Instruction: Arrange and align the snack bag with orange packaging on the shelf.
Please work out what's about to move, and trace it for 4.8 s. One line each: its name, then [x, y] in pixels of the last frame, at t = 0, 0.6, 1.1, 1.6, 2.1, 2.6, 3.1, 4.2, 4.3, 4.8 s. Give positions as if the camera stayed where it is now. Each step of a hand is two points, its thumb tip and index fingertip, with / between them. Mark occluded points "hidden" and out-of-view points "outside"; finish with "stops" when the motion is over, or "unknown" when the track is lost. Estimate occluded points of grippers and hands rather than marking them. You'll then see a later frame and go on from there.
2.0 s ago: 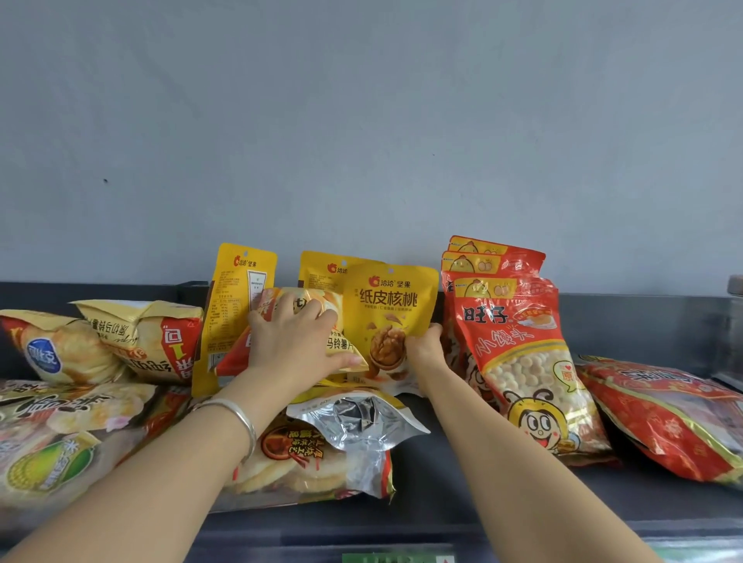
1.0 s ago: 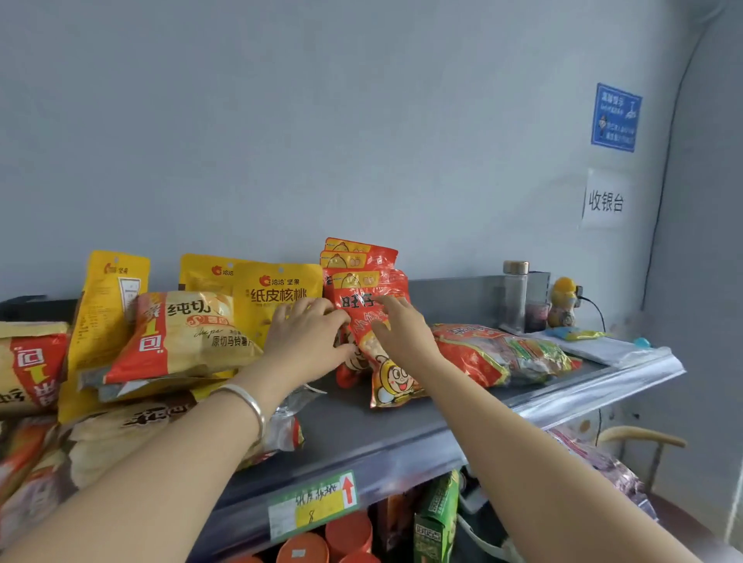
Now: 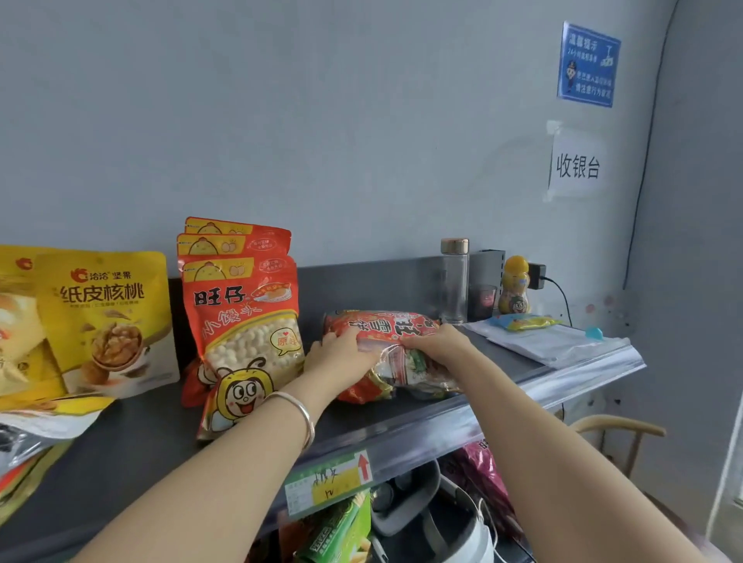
large orange rice cracker bag: [389, 354] [408, 297] [92, 256] outside hidden hidden hidden hidden hidden hidden
left hand: [380, 346]/[357, 325] [373, 281]/[342, 264] [29, 230]/[41, 242] unknown
right hand: [391, 338]/[422, 344] [463, 313]/[464, 302] [222, 236]/[212, 223] outside unknown

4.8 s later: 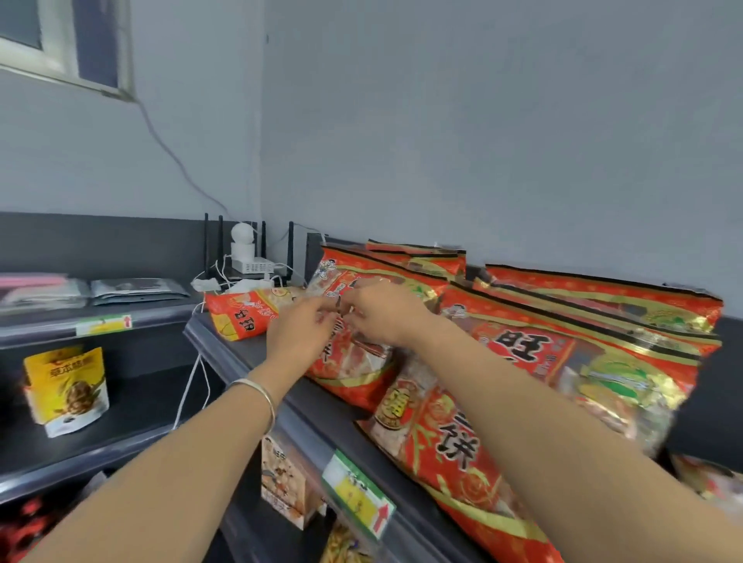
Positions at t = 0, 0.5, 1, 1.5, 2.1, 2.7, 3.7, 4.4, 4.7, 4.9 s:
small orange snack bag with cartoon bee: [250, 311] [247, 306] [257, 312] [264, 316] [248, 289] [263, 244] outside hidden hidden hidden
left hand: [334, 312]/[340, 309] [236, 313]/[236, 295] [222, 305]/[201, 300] [233, 299]/[237, 293] [237, 252]/[242, 251] [245, 222]/[259, 230] outside unknown
right hand: [346, 311]/[343, 309] [251, 308]/[255, 300] [261, 315]/[263, 303] [265, 300]/[265, 304] [254, 283]/[259, 277] [280, 204]/[282, 226] outside unknown

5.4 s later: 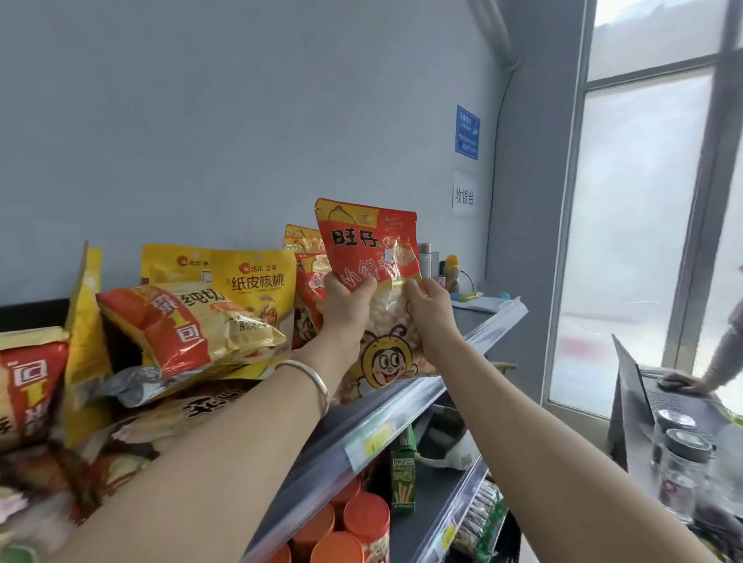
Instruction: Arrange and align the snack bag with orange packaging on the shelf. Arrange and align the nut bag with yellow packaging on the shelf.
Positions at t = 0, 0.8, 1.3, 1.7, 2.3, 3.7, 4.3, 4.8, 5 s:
small orange snack bag with cartoon bee: [377, 296] [376, 315] [375, 321] [391, 317] stops
yellow and red potato chip bag: [192, 327] [192, 327] [192, 327] [192, 327] [202, 327] outside outside outside outside
left hand: [372, 274]/[354, 270] [383, 305]/[348, 283] [380, 300]/[354, 288] [305, 280]/[300, 268] [193, 307]/[144, 290] outside unknown
right hand: [406, 279]/[398, 290] [404, 297]/[405, 286] [399, 290]/[397, 277] [313, 280]/[304, 268] [208, 287]/[220, 296] outside outside outside [65, 265]/[130, 243]

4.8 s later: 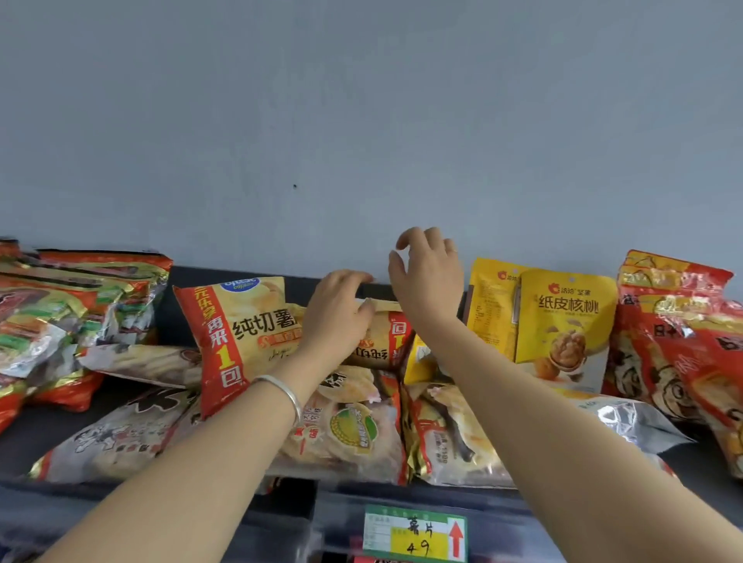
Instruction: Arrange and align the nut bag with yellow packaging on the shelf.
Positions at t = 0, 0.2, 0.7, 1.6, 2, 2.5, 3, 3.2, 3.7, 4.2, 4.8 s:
yellow walnut pouch: [420, 354] [420, 354] [492, 279] [627, 326] [582, 331] [535, 336] [576, 346] [560, 340] [547, 339] [536, 340] [536, 340]
yellow walnut pouch: [621, 420] [621, 420] [621, 420] [621, 420] [621, 420] [621, 420] [621, 420] [621, 420] [621, 420] [621, 420] [621, 360]
left hand: [370, 293]/[370, 270] [423, 307]/[415, 274] [430, 296]/[415, 277] [578, 360]/[547, 336] [577, 393]/[527, 394] [516, 389]/[491, 387] [555, 359]/[509, 317] [557, 346]/[510, 309] [544, 355]/[522, 338] [540, 373]/[522, 354] [557, 318]/[509, 329]
right hand: [399, 247]/[403, 241] [430, 265]/[470, 255] [461, 268]/[447, 280] [621, 289]/[614, 296] [567, 315]/[566, 322] [547, 325]/[540, 339] [594, 335]/[601, 334] [589, 347]/[610, 348] [601, 369]/[606, 361] [555, 381]/[571, 404] [635, 323]/[638, 331]

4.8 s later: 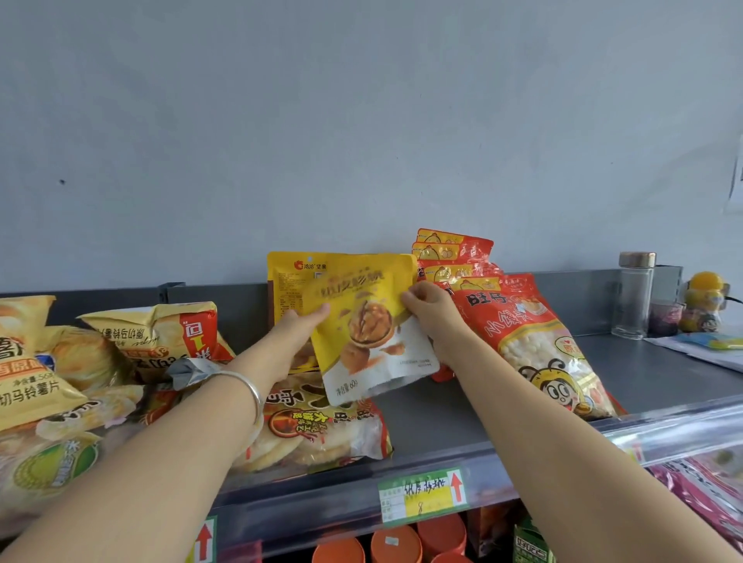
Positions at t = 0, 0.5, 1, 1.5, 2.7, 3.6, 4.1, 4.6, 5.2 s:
yellow walnut pouch: [366, 329] [402, 303] [389, 320] [396, 322] [372, 313] stops
yellow walnut pouch: [284, 296] [284, 296] [284, 296] [284, 296] [288, 298] [267, 309] [263, 278] [297, 281] [317, 305]
left hand: [336, 298]/[314, 313] [369, 308]/[367, 301] [359, 346]/[353, 332] [355, 332]/[343, 314] [292, 257]/[287, 258] [209, 207]/[256, 242] [242, 253]/[228, 249] [270, 258]/[268, 254] [316, 282]/[311, 278]
right hand: [401, 293]/[402, 300] [452, 298]/[442, 282] [423, 334]/[426, 317] [407, 314]/[407, 289] [319, 249]/[315, 248] [236, 256]/[261, 266] [274, 237]/[275, 237] [344, 229]/[333, 227] [336, 244]/[335, 245]

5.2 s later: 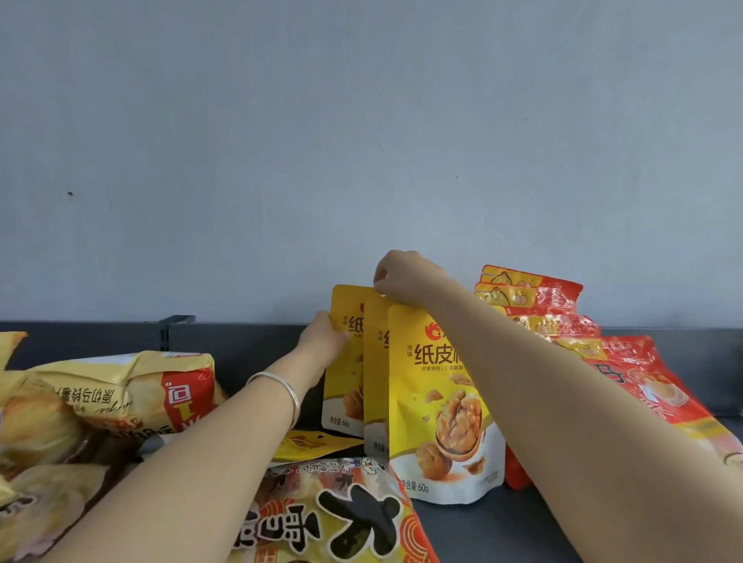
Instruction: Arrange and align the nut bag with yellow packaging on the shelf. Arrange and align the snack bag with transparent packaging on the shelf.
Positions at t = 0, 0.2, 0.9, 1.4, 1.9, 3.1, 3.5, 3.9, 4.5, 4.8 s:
yellow herbal walnut pouch: [308, 445] [308, 445] [308, 445] [265, 428] [249, 421] [474, 414] [484, 424] [498, 440] [471, 449] [471, 449]
transparent rice cracker bag: [331, 517] [331, 517] [331, 517] [331, 517] [331, 517] [331, 517] [331, 517] [331, 517] [327, 493] [332, 497]
left hand: [349, 327]/[343, 321] [331, 323]/[312, 306] [275, 402]/[272, 400] [186, 426]/[215, 425] [205, 387]/[234, 409] [453, 455]/[419, 418] [424, 434]/[394, 413] [370, 466]/[361, 456] outside/[215, 515] outside/[211, 529]
right hand: [378, 280]/[375, 280] [357, 273]/[353, 275] [280, 384]/[275, 386] [301, 411]/[313, 435] [286, 417]/[271, 424] [523, 432]/[532, 409] [527, 426]/[557, 372] [458, 457]/[448, 405] [210, 537]/[229, 516] [211, 560]/[226, 524]

